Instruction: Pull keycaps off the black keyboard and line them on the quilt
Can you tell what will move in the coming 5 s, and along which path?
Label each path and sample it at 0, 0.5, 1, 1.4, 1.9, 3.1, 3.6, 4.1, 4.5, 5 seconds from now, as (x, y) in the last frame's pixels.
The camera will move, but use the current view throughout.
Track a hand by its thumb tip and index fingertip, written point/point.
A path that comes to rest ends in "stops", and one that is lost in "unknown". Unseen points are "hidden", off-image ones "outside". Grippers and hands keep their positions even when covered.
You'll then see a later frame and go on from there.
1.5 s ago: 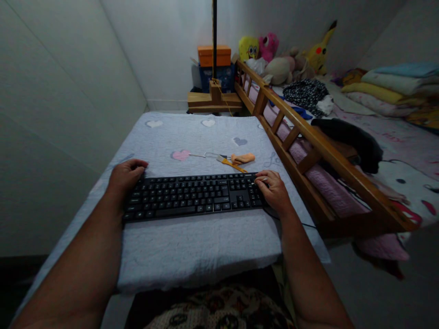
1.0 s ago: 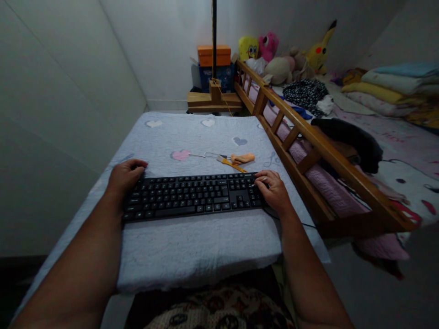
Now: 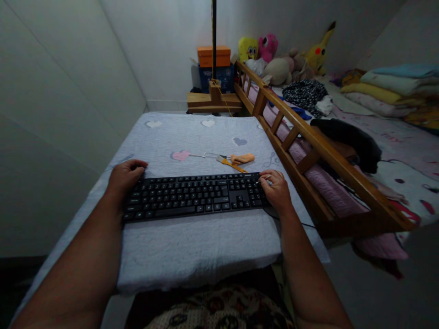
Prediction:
small white cotton swab: (263, 179) (264, 183) (263, 183) (261, 183) (260, 184) (259, 184) (255, 184) (258, 184) (258, 184) (254, 184)
right hand: (262, 178)/(259, 183) (263, 180)/(261, 186) (262, 181)/(260, 185) (259, 182)/(258, 187) (257, 182)/(256, 186) (256, 182)/(255, 187) (253, 184)/(251, 188) (257, 183)/(255, 187) (256, 182)/(254, 187) (252, 184)/(249, 188)

